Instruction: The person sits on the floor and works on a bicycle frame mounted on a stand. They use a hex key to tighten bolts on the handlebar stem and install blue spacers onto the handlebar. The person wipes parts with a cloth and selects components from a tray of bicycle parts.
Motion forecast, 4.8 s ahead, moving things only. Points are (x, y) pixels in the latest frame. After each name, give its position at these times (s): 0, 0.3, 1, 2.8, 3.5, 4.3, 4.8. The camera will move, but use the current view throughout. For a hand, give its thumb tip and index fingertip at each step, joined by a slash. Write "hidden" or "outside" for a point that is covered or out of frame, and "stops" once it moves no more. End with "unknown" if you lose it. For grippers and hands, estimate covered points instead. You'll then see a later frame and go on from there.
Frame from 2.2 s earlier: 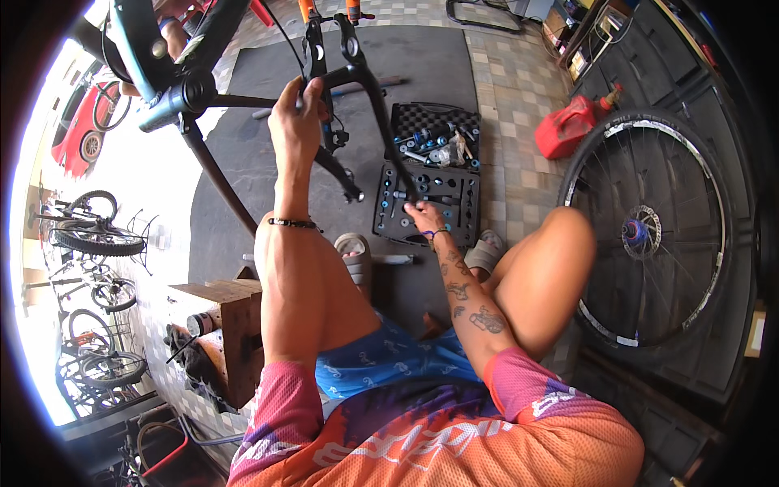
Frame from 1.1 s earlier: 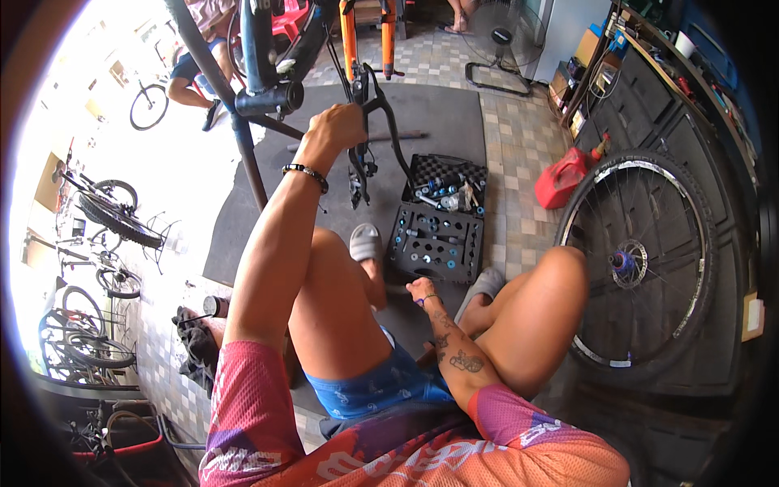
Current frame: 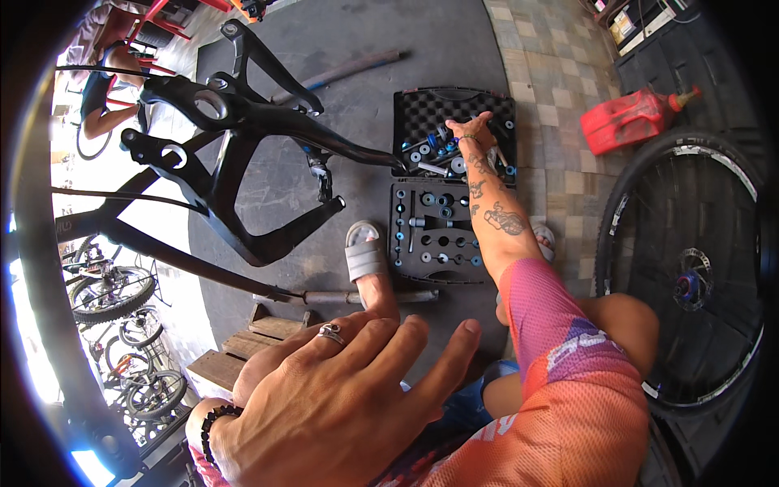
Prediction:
long threaded metal rod: (448, 151) (438, 125) (451, 128) (284, 304) (285, 325) (378, 197) (313, 235)
small metal bearing adapter: hidden hidden hidden hidden hidden (462, 167) (213, 75)
left hand: (405, 402)/(461, 330) (394, 415)/(418, 337) (363, 370)/(361, 316) (361, 299)/(391, 255) (323, 196)/(369, 149) (353, 285)/(343, 296) (329, 290)/(336, 294)
right hand: (443, 122)/(489, 113) (445, 111)/(470, 93) (479, 83)/(482, 84) (461, 237)/(474, 236) (462, 230)/(478, 233) (448, 168)/(466, 165) (220, 100)/(214, 71)

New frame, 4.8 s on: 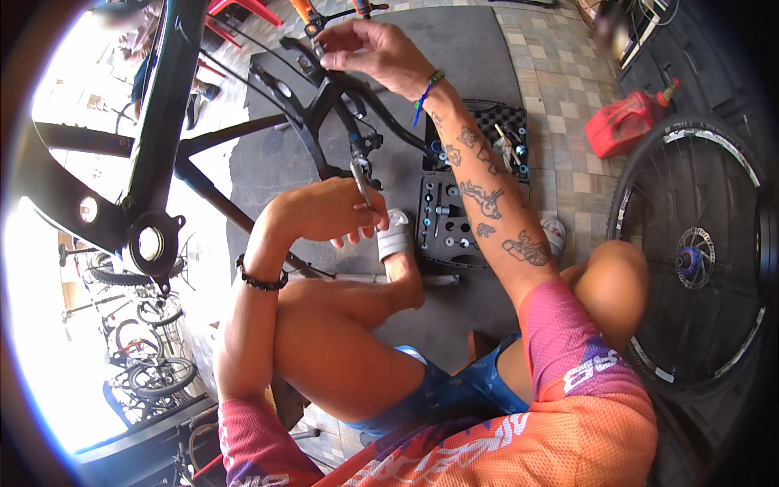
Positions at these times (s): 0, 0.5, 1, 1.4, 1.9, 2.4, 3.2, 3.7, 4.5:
long threaded metal rod: (362, 187) (359, 186) (362, 184) (363, 183) (361, 179) (351, 174) (363, 171) stops
small metal bearing adapter: (319, 49) (317, 61) (317, 66) (317, 63) (422, 57) (461, 158) (470, 192) hidden hidden
left hand: (373, 219)/(377, 229) (380, 217)/(383, 227) (385, 216)/(386, 226) (387, 215)/(387, 226) (385, 213)/(386, 224) (374, 207)/(381, 218) (387, 207)/(390, 216) stops
right hand: (323, 64)/(318, 47) (319, 78)/(312, 57) (319, 79)/(318, 69) (325, 76)/(322, 66) (434, 53)/(423, 51) (470, 155)/(460, 158) (466, 196)/(473, 186) (459, 197)/(464, 184) (457, 197)/(459, 185)

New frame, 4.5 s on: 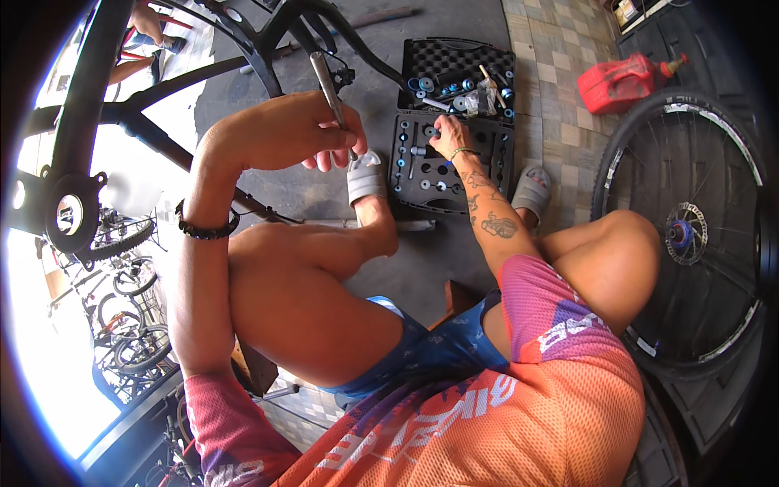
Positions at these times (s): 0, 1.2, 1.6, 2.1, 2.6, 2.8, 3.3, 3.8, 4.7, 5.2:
long threaded metal rod: (331, 100) (359, 109) (354, 105) (343, 94) (341, 95) (340, 101) (359, 97) (370, 90) (360, 86) (350, 87)
small dark ring spacer: hidden hidden hidden (449, 137) (453, 136) (445, 102) outside outside outside (469, 144)
left hand: (355, 138)/(356, 153) (371, 137)/(370, 153) (366, 136)/(366, 149) (360, 137)/(359, 149) (356, 137)/(358, 150) (352, 142)/(354, 154) (360, 142)/(361, 152) (358, 142)/(365, 153) stops
right hand: (434, 139)/(437, 127) (443, 144)/(448, 135) (448, 141)/(445, 132) (449, 149)/(449, 131) (447, 141)/(453, 131) (439, 101)/(446, 97) outside outside outside (465, 147)/(469, 144)

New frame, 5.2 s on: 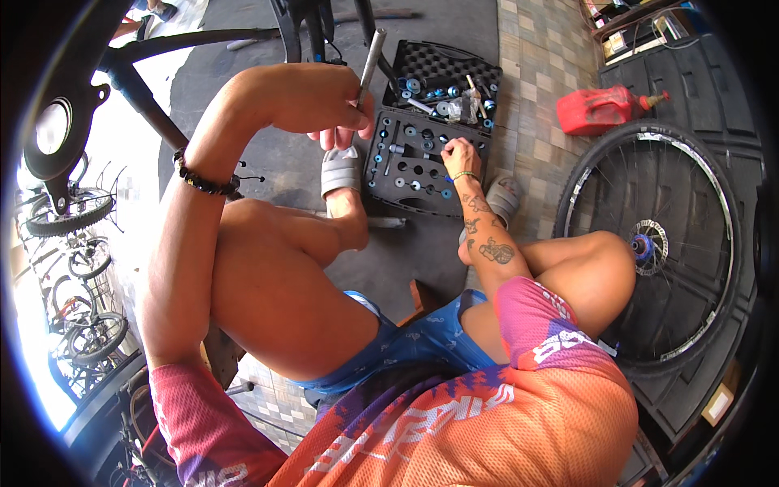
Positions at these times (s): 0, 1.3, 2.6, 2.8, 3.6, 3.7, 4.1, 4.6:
long threaded metal rod: (369, 71) (463, 59) (439, 77) (431, 76) (441, 85) (444, 86) (435, 87) (438, 86)
small dark ring spacer: (447, 149) (425, 135) (439, 134) (438, 136) hidden hidden hidden hidden
left hand: (364, 121)/(357, 133) (419, 63)/(410, 59) (406, 86)/(406, 83) (421, 70)/(411, 77) (415, 84)/(403, 91) (423, 82)/(408, 87) (413, 82)/(407, 85) (395, 85)/(389, 77)
right hand: (442, 151)/(447, 149) (430, 153)/(425, 136) (439, 139)/(439, 137) (437, 137)/(437, 136) (458, 155)/(459, 144) (459, 156)/(460, 139) (451, 153)/(454, 135) (447, 124)/(448, 134)

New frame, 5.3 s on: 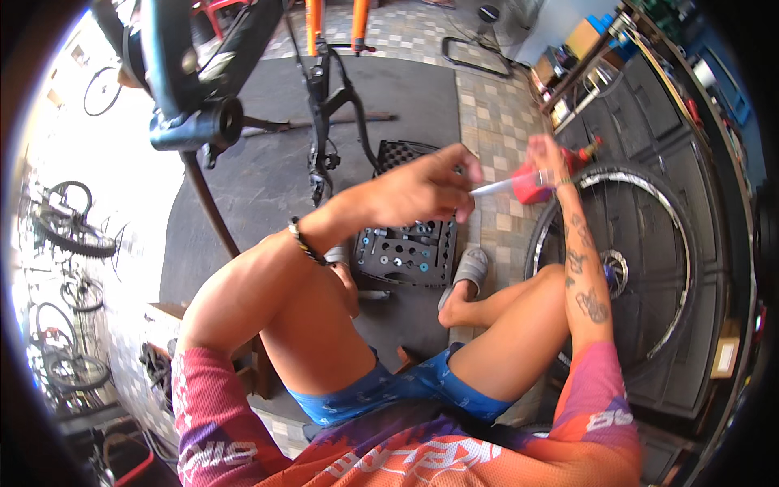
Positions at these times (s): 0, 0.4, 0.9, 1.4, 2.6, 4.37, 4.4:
long threaded metal rod: (493, 187) (414, 200) (440, 214) hidden (398, 175) (372, 243) (366, 242)
left hand: (468, 200)/(485, 188) (460, 265)/(460, 249) (450, 240)/(454, 230) (451, 135)/(458, 138) (370, 188)/(358, 185) (361, 255)/(361, 259) (359, 259)/(360, 262)
right hand: (528, 150)/(527, 139) (516, 181)/(518, 176) (498, 169)/(499, 166) (482, 156)/(488, 157) (405, 213)/(406, 211) (415, 201)/(419, 203) (411, 199)/(416, 202)

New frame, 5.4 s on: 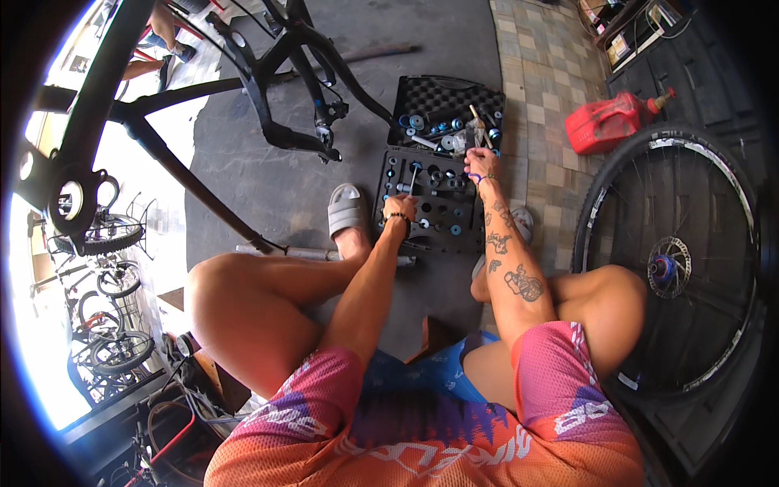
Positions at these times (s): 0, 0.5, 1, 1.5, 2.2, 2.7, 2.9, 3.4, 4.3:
black bicycle rear triangle: (278, 51) (278, 51) (278, 51) (278, 51) (278, 51) (278, 51) (278, 51) (285, 55) (295, 59)
long threaded metal rod: (411, 186) (412, 146) (418, 5) (509, 4) outside outside (394, 48) (220, 79) (256, 51)
blue spacer: (415, 167) (415, 119) outside outside outside outside (455, 6) (290, 16) (287, 19)
left hand: (412, 195)/(415, 198) (410, 166)/(411, 186) (438, 8)/outside (468, 49)/(439, 49) (420, 21)/outside (361, 28)/(367, 27) (343, 84)/(345, 74) (204, 138)/(205, 133) (224, 75)/(222, 71)
right hand: (465, 148)/(465, 151) (440, 108)/(426, 121) outside outside outside (490, 3)/outside (445, 22)/outside (303, 31)/(276, 5) (298, 24)/(274, 11)

